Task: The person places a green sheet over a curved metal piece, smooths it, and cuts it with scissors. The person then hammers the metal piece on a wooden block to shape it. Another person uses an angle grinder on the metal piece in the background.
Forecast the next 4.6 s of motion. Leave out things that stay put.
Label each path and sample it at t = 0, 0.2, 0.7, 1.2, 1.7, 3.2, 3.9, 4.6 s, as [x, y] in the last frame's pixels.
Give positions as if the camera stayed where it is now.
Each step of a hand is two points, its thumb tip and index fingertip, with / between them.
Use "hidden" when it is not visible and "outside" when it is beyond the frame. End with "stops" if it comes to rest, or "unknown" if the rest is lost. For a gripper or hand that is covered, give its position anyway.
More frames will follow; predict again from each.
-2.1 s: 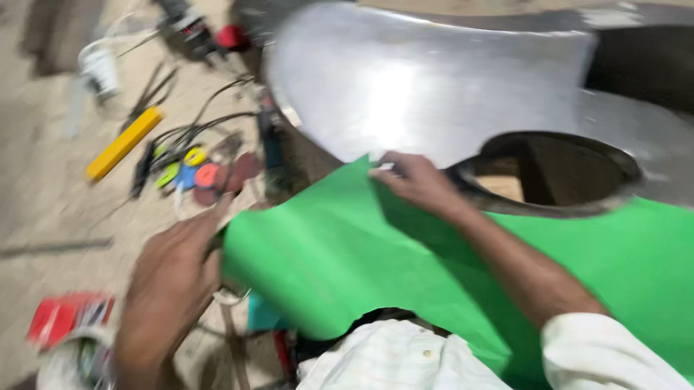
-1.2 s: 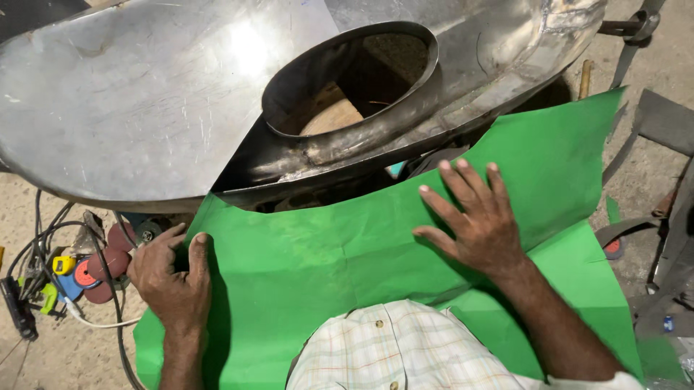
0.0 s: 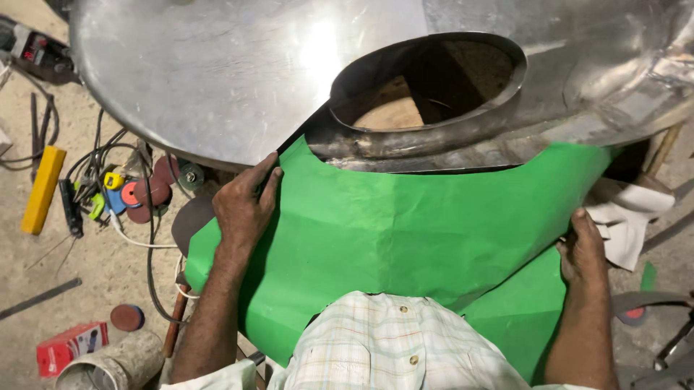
large green paper sheet: [401, 233] [407, 229] [427, 191] [435, 183] [433, 185] [418, 182] [426, 179] [434, 184]
left hand: [277, 172]/[272, 153] [276, 172]/[270, 152] [289, 148]/[281, 125] [317, 148]/[296, 104] [399, 200]/[392, 147] [317, 139]/[297, 117] [321, 116]/[312, 116] [311, 114]/[304, 111]
right hand: [579, 209]/[570, 199] [601, 207]/[608, 202] [655, 131]/outside [679, 117]/outside [671, 120]/outside [435, 187]/[443, 139] [457, 187]/[463, 142] [456, 189]/[462, 143]

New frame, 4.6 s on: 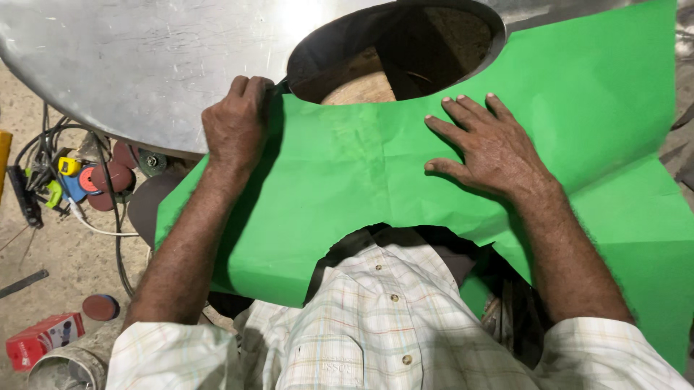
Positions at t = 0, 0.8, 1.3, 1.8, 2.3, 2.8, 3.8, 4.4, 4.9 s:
large green paper sheet: [407, 165] [408, 167] [415, 175] [410, 157] [418, 159] [418, 165] [415, 167] [416, 166] [422, 163]
left hand: [271, 91]/[263, 88] [269, 93]/[265, 97] [377, 192]/[376, 132] [390, 172]/[388, 101] [396, 153]/[389, 99] [396, 160]/[388, 111] [399, 162]/[386, 112] [400, 163]/[387, 109] [401, 164]/[382, 108]
right hand: [429, 170]/[435, 119] [446, 167]/[458, 112] [438, 167]/[451, 112] [434, 154]/[448, 102] [468, 128]/[491, 81] [616, 108]/[666, 90] [636, 91]/[664, 73] [642, 94]/[670, 82] [648, 103]/[689, 82]

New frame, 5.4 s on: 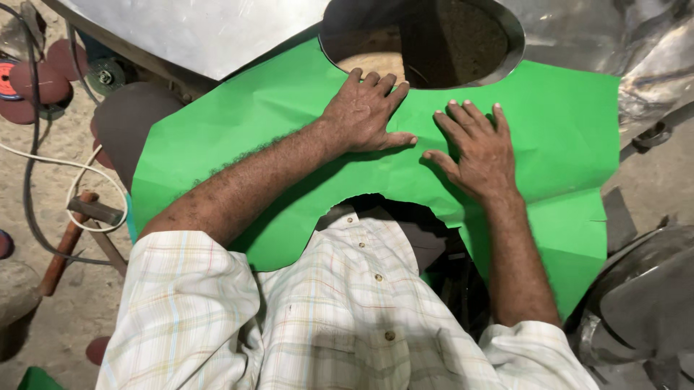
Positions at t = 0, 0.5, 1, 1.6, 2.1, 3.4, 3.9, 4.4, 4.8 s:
large green paper sheet: [401, 157] [404, 158] [402, 161] [402, 159] [395, 144] [390, 145] stops
left hand: [413, 142]/[398, 83] [416, 141]/[403, 83] [414, 143]/[400, 84] [411, 146]/[398, 84] [238, 77]/[211, 47] [195, 94]/[188, 108] [197, 95]/[196, 104] [179, 83]/[185, 84] [181, 87]/[186, 83]
right hand: [425, 156]/[439, 114] [422, 149]/[431, 118] [418, 145]/[427, 116] [411, 145]/[422, 118] stops

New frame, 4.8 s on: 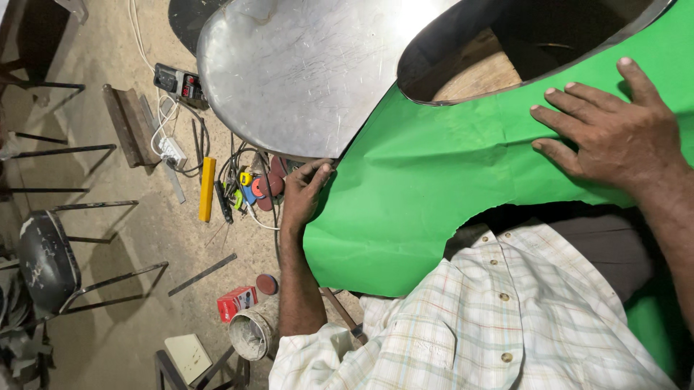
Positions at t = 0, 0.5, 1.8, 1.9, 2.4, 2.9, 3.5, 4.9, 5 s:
large green paper sheet: [515, 149] [521, 152] [518, 148] [516, 147] [530, 144] [517, 146] [523, 147] [582, 139] [584, 137]
left hand: [327, 168]/[331, 163] [329, 169]/[333, 162] [327, 175]/[314, 158] [346, 183]/[323, 158] [477, 206]/[451, 144] [432, 209]/[385, 151] [498, 204]/[474, 138] [546, 205]/[547, 117] [548, 206]/[548, 118]
right hand: [536, 143]/[543, 109] [543, 144]/[548, 108] [541, 138]/[548, 111] [536, 137]/[546, 111] [547, 138]/[552, 109] [544, 136]/[555, 110] [542, 140]/[549, 104] [662, 152]/[679, 54] [687, 149]/outside

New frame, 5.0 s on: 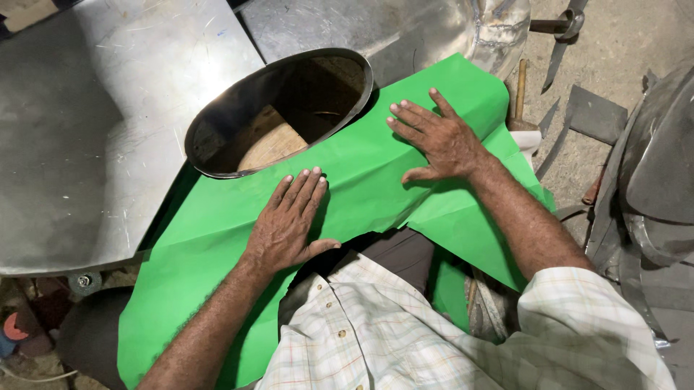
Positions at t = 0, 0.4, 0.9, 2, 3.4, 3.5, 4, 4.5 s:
large green paper sheet: [347, 190] [351, 189] [337, 189] [336, 205] [353, 195] [349, 193] [332, 203] [331, 198]
left hand: [341, 247]/[320, 180] [342, 249]/[322, 181] [341, 251]/[322, 180] [342, 254]/[321, 181] [344, 256]/[324, 183] [345, 254]/[324, 181] [395, 241]/[363, 167] [343, 263]/[298, 195]
right hand: [403, 186]/[390, 121] [439, 160]/[434, 88] [468, 139]/[469, 57] [336, 255]/[343, 183] [464, 152]/[500, 89] [450, 159]/[481, 98] [368, 215]/[376, 168] [367, 216]/[382, 170]

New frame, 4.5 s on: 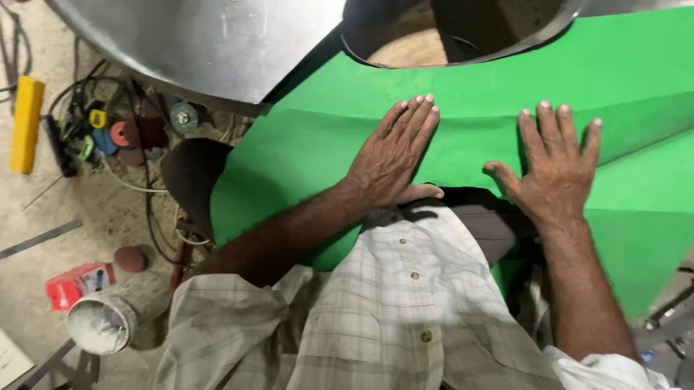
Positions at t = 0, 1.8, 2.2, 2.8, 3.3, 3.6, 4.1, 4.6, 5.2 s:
large green paper sheet: [461, 128] outside outside outside [531, 66] [520, 87] [457, 64] [462, 54] [560, 72]
red-handled scissors: hidden hidden hidden hidden hidden hidden [477, 258] [470, 257] [496, 295]
left hand: [444, 199]/[432, 110] [206, 55]/[198, 33] [350, 137]/[349, 137] [360, 77]/[366, 60] [476, 104]/[463, 85] [477, 92]/[474, 87] [410, 76]/[424, 66] [408, 76]/[415, 71] [505, 76]/[505, 73]
right hand: [485, 164]/[530, 121] outside outside outside [684, 83]/outside [607, 271]/[608, 264] [452, 279]/[457, 280] [479, 291]/[484, 284] [497, 260]/[493, 264]

